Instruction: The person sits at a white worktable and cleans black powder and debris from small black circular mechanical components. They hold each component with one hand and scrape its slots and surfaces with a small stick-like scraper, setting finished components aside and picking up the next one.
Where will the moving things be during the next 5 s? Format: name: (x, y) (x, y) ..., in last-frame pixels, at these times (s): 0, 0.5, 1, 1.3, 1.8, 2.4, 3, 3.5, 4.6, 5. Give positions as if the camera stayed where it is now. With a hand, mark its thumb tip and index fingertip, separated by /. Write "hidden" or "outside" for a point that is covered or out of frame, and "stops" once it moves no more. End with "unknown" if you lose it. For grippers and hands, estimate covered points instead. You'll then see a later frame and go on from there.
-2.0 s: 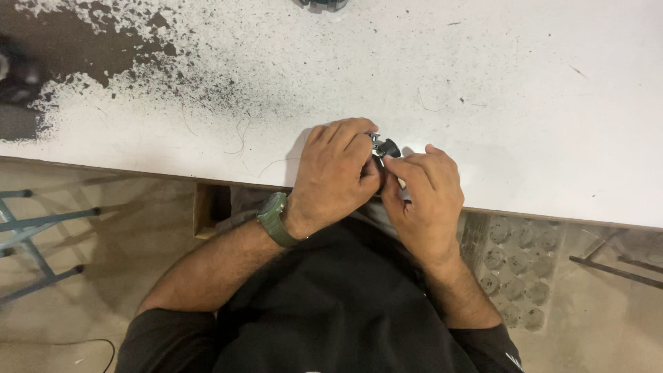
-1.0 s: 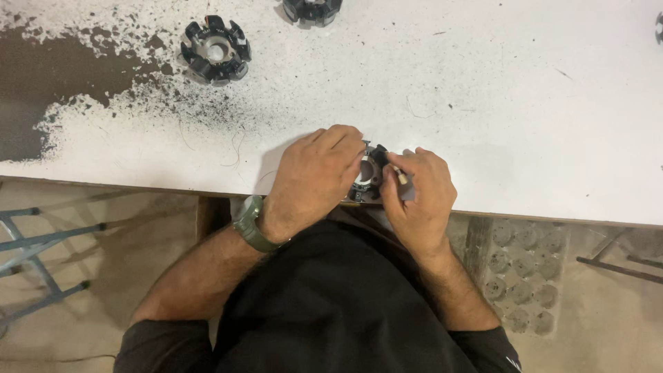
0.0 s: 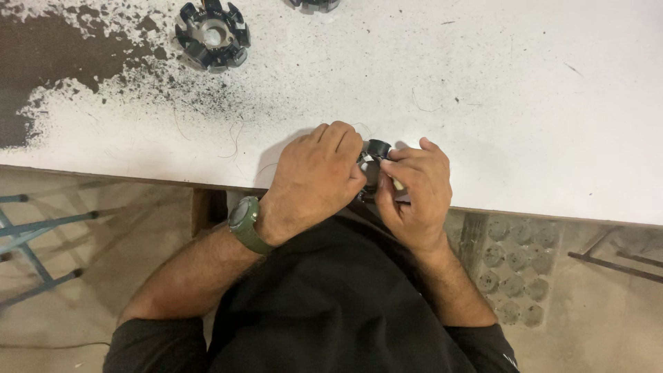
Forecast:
small scraper blade with cream handle: (397, 182) (392, 180) (614, 143) (504, 143) (407, 170) (407, 175) (398, 178) (402, 181) (403, 173) (404, 170)
black slotted circular component: (212, 35) (212, 35) (216, 33) (302, 126) (367, 163) (369, 161) (369, 162) (371, 162) (364, 165) (364, 167)
left hand: (353, 168)/(352, 148) (352, 171)/(354, 150) (238, 37)/outside (299, 161)/(265, 50) (381, 197)/(358, 138) (376, 174)/(367, 151) (369, 174)/(364, 165) (372, 166)/(368, 154) (360, 157)/(362, 139) (361, 155)/(363, 140)
right hand: (385, 171)/(387, 164) (384, 172)/(381, 164) (599, 168)/(616, 151) (495, 144)/(503, 144) (399, 167)/(407, 156) (395, 168)/(401, 157) (388, 174)/(392, 162) (391, 176)/(396, 164) (392, 166)/(398, 155) (392, 163)/(396, 151)

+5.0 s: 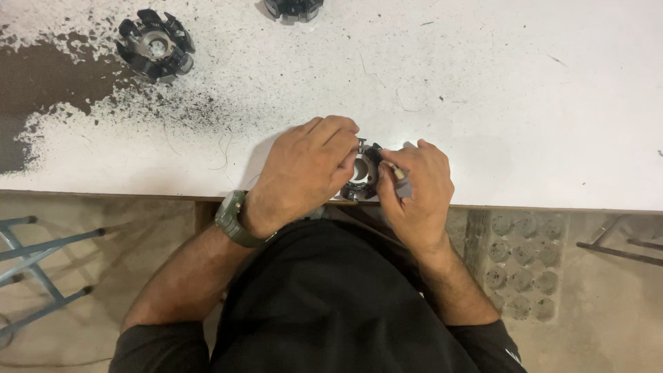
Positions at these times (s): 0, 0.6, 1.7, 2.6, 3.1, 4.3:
small scraper blade with cream handle: (396, 171) (390, 182) (638, 134) (396, 161) (390, 176) (391, 182)
black slotted circular component: (292, 5) (292, 5) (297, 3) (361, 157) (357, 159) (357, 165)
left hand: (352, 158)/(353, 144) (354, 163)/(352, 153) (311, 30)/outside (374, 170)/(354, 146) (361, 162)/(356, 148) (359, 177)/(351, 157)
right hand: (384, 164)/(386, 152) (380, 173)/(380, 164) (627, 153)/(659, 136) (388, 160)/(392, 146) (378, 169)/(383, 157) (380, 174)/(384, 163)

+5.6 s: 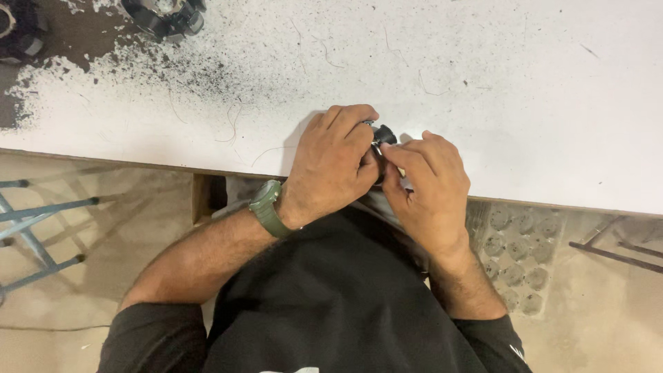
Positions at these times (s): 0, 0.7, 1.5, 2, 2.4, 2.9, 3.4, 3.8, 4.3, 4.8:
small scraper blade with cream handle: (399, 169) (406, 155) (393, 171) (392, 174) (570, 121) (463, 142) (406, 167) (399, 171) stops
black slotted circular component: (370, 150) (366, 155) (365, 156) (366, 158) (545, 116) hidden hidden hidden hidden hidden
black slotted circular component: (164, 7) (164, 7) (164, 7) (164, 7) (252, 66) (345, 129) (368, 148) stops
left hand: (367, 152)/(366, 142) (361, 153)/(365, 139) (356, 152)/(358, 134) (352, 159)/(354, 140) unknown
right hand: (389, 160)/(387, 148) (394, 148)/(398, 137) (383, 161)/(383, 153) (380, 161)/(379, 155) (559, 127)/(575, 115) (471, 147)/(477, 138) (396, 163)/(404, 152) (388, 163)/(393, 151) stops

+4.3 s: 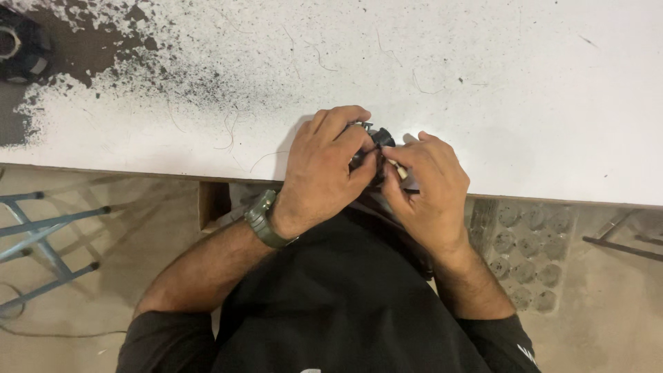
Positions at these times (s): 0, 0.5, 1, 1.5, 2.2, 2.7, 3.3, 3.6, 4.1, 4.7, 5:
small scraper blade with cream handle: (399, 169) (400, 174) (403, 160) (395, 172) (393, 174) (417, 161) (446, 145) (399, 155) (390, 162) stops
black slotted circular component: (12, 45) (12, 45) (12, 45) (12, 45) (12, 45) (185, 95) (350, 144) (354, 142) (356, 144) stops
left hand: (372, 156)/(362, 150) (365, 153)/(361, 146) (359, 142)/(356, 132) (360, 148)/(360, 133) (359, 160)/(361, 139) unknown
right hand: (387, 164)/(390, 151) (389, 163)/(387, 152) (392, 155)/(395, 144) (385, 162)/(384, 153) (385, 160)/(384, 153) (653, 140)/(655, 137) (449, 149)/(456, 141) (395, 154)/(401, 143) (379, 155)/(380, 139) (382, 157)/(383, 146) (383, 158)/(384, 147)

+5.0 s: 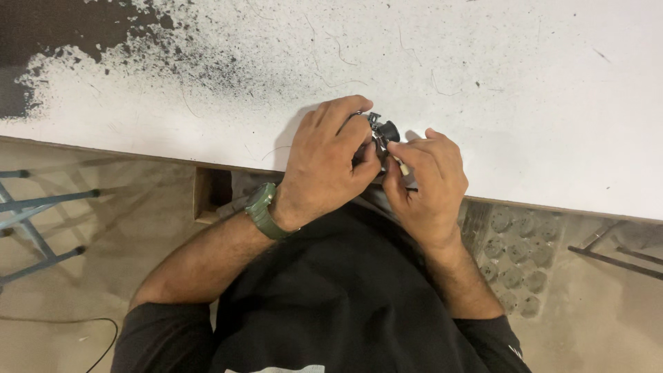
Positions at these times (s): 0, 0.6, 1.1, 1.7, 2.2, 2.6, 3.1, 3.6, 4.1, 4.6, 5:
small scraper blade with cream handle: (401, 165) (400, 162) (402, 164) (401, 165) (403, 158) (403, 158) (397, 168) (397, 169) (521, 115) (487, 135) (411, 162)
black slotted circular component: (371, 144) (371, 145) (371, 144) (370, 148) (367, 152) (366, 151) (370, 156) (371, 156) (493, 117) hidden hidden
black slotted circular component: hidden hidden hidden hidden hidden outside outside outside outside (284, 43) (368, 151)
left hand: (369, 148)/(364, 135) (366, 150)/(366, 141) (371, 145)/(364, 142) (368, 146)/(362, 135) (358, 145)/(360, 126) (357, 144)/(357, 133) (362, 143)/(361, 132) (359, 149)/(361, 134) (350, 144)/(350, 125) (292, 79)/outside (385, 183)/(358, 121)
right hand: (392, 156)/(395, 145) (389, 154)/(389, 142) (391, 156)/(393, 145) (393, 157)/(392, 146) (392, 150)/(397, 139) (391, 149)/(395, 138) (385, 156)/(386, 148) (384, 155)/(385, 148) (516, 117)/(524, 110) (486, 140)/(493, 135) (402, 157)/(410, 147)

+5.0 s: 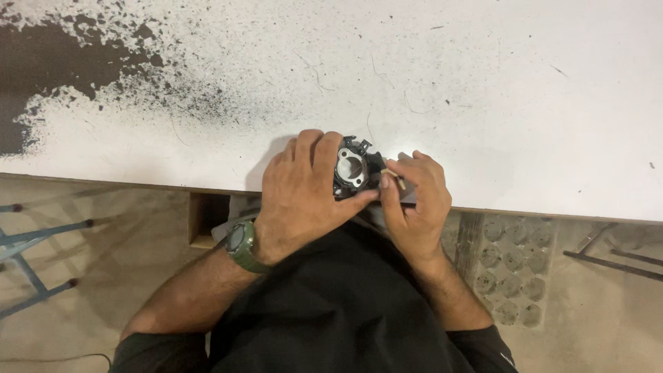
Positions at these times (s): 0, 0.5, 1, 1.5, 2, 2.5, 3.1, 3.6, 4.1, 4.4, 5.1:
small scraper blade with cream handle: (394, 176) (389, 163) (387, 187) (391, 185) (389, 183) (394, 176) (390, 186) (389, 191) (456, 147) (605, 140) (392, 176)
black slotted circular component: (351, 168) (352, 167) (358, 168) (360, 168) (360, 168) (356, 172) (357, 177) (359, 178) (430, 144) (632, 69) hidden
black slotted circular component: hidden hidden hidden hidden hidden hidden (147, 38) (147, 38) (147, 38) (148, 39) (350, 163)
left hand: (371, 198)/(341, 140) (355, 167)/(353, 150) (356, 174)/(353, 165) (361, 169)/(356, 160) (359, 168)/(354, 156) (358, 160)/(361, 147) (353, 161)/(353, 150) (347, 175)/(347, 158) (341, 165)/(336, 156) (170, 27)/outside (364, 205)/(346, 136)
right hand: (385, 172)/(391, 162) (382, 166)/(388, 153) (376, 182)/(380, 170) (380, 181)/(385, 169) (381, 179)/(381, 168) (383, 169)/(387, 158) (376, 175)/(380, 168) (377, 179)/(378, 172) (446, 141)/(451, 134) (594, 165)/(610, 144) (384, 174)/(388, 160)

